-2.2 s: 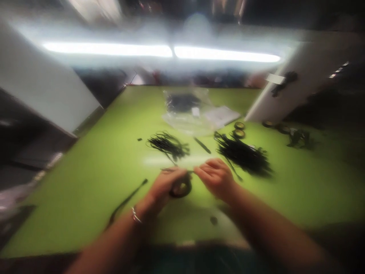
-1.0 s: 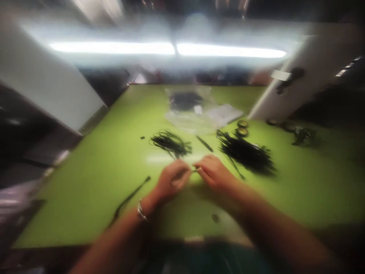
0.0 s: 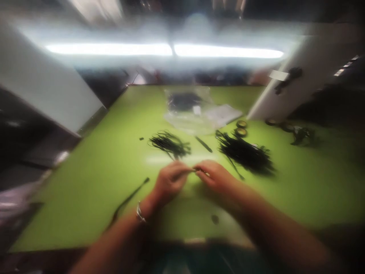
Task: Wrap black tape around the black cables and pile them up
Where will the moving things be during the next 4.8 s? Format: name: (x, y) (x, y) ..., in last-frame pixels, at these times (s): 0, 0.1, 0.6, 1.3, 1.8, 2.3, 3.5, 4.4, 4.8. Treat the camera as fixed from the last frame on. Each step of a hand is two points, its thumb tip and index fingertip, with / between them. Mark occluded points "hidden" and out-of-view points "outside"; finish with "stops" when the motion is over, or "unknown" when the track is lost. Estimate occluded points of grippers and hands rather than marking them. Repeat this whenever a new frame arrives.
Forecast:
black tape roll: (179, 175) (179, 175) (179, 175) (181, 176) (181, 175) (182, 175) (179, 174) (185, 180) (179, 176)
left hand: (187, 173)/(194, 171) (189, 175)/(196, 173) (190, 175)/(194, 163) (190, 176)/(192, 155) (189, 174)/(191, 176) (191, 176)/(190, 155) (189, 174)/(190, 156) (191, 174)/(193, 168) (188, 174)/(191, 176)
right hand: (196, 173)/(195, 176) (197, 174)/(196, 181) (200, 169)/(198, 173) (201, 169)/(202, 173) (199, 172)/(198, 176) (199, 171)/(200, 175) (198, 174)/(199, 183) (202, 168)/(199, 171) (195, 173)/(198, 178)

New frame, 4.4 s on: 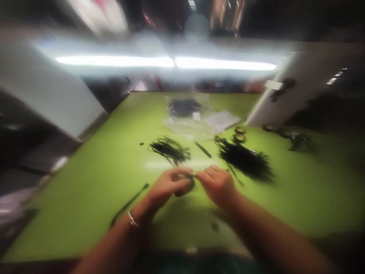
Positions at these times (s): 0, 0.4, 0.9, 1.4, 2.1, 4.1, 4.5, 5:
thin black cable: (193, 176) (191, 178) (195, 174) (194, 176) (194, 184) hidden hidden hidden
left hand: (191, 180)/(192, 174) (188, 180)/(190, 182) (191, 182)/(183, 152) (193, 179)/(195, 178) (196, 186)/(195, 187) outside outside unknown
right hand: (202, 174)/(198, 177) (195, 179)/(198, 184) (199, 175)/(198, 177) (200, 175)/(197, 175) (194, 187)/(198, 191) outside outside unknown

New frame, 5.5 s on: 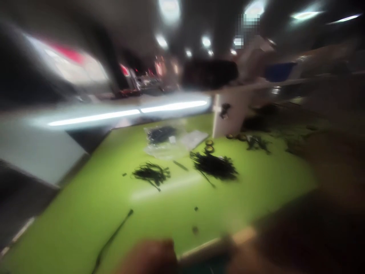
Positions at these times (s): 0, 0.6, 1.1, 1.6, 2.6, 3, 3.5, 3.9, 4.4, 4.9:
black tape roll: hidden (169, 205) hidden hidden (164, 199) (165, 203) (166, 208) (164, 204) stops
thin black cable: hidden (206, 167) (198, 162) hidden hidden hidden hidden hidden hidden hidden
thin black cable: (152, 183) (152, 183) (152, 183) (156, 186) (168, 185) (168, 188) (172, 184) (174, 178) (165, 188) (165, 189)
left hand: (179, 251)/(176, 265) (175, 190)/(175, 196) (176, 196)/(177, 201) (181, 234)/(189, 234) (173, 192)/(173, 197) (174, 197)/(177, 197) (174, 192)/(177, 198) (170, 189)/(171, 195) stops
right hand: (231, 247)/(226, 255) (208, 169)/(205, 169) (199, 164)/(203, 168) (163, 189)/(165, 191) (172, 188)/(174, 191) (173, 194)/(177, 197) (174, 189)/(178, 193) (176, 179)/(177, 186) (173, 190)/(177, 198) (174, 191)/(179, 199)

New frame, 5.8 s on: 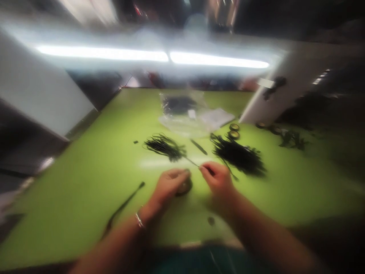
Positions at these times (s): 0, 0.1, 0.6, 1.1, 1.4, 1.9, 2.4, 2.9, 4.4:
thin black cable: (196, 164) (192, 168) (182, 171) (181, 174) (180, 171) (183, 172) (176, 171) (179, 173) (180, 176)
left hand: (192, 172)/(191, 178) (190, 172)/(191, 177) (193, 178)/(192, 178) (192, 174)/(190, 182) (191, 171)/(190, 179) (190, 172)/(189, 183) (189, 171)/(187, 176) (192, 174)/(190, 177) (189, 172)/(183, 183)
right hand: (201, 169)/(199, 174) (198, 171)/(197, 177) (195, 176)/(197, 185) (196, 175)/(198, 182) (202, 168)/(199, 167) (197, 177)/(191, 180) (206, 165)/(201, 162) (193, 176)/(190, 179) (196, 177)/(190, 179)

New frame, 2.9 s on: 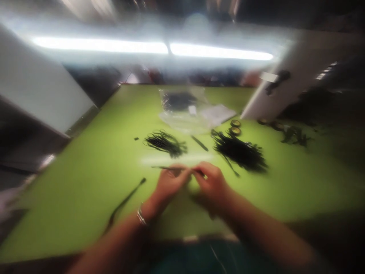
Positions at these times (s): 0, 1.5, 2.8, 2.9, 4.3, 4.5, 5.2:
black tape roll: (180, 177) (184, 184) (182, 191) (182, 194) (182, 186) (178, 177) (183, 185)
thin black cable: (180, 169) (181, 172) (185, 175) (186, 175) (186, 172) (188, 171) (192, 168)
left hand: (193, 169)/(191, 172) (190, 168)/(184, 178) (195, 181)/(195, 185) (194, 181)/(194, 186) (192, 172)/(190, 178) (193, 173)/(192, 178) (191, 177)/(193, 179)
right hand: (194, 172)/(191, 174) (197, 172)/(191, 174) (199, 172)/(201, 180) (199, 171)/(202, 180) (197, 172)/(199, 178) (196, 175)/(192, 175) (204, 167)/(203, 174)

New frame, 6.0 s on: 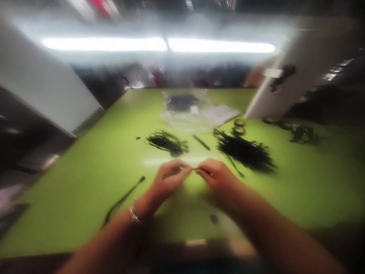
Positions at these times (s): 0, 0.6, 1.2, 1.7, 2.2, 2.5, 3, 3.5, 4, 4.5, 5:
black tape roll: (176, 173) (176, 173) (178, 171) (179, 179) (177, 172) (180, 181) (178, 175) (181, 181) (180, 176) (183, 181) (181, 176)
left hand: (193, 169)/(192, 174) (189, 169)/(189, 174) (190, 173)/(194, 159) (190, 165)/(189, 170) (192, 172)/(193, 169) (193, 169)/(192, 176) (190, 171)/(192, 175) (194, 171)/(193, 174) (191, 173)/(194, 173) (193, 171)/(193, 161) (190, 172)/(193, 173)
right hand: (195, 171)/(199, 176) (198, 170)/(195, 164) (203, 163)/(203, 165) (200, 165)/(200, 168) (198, 169)/(197, 173) (204, 164)/(198, 163) (196, 172)/(196, 177) (201, 168)/(197, 168) (196, 173)/(197, 179) (202, 166)/(201, 167) (195, 173)/(199, 182)

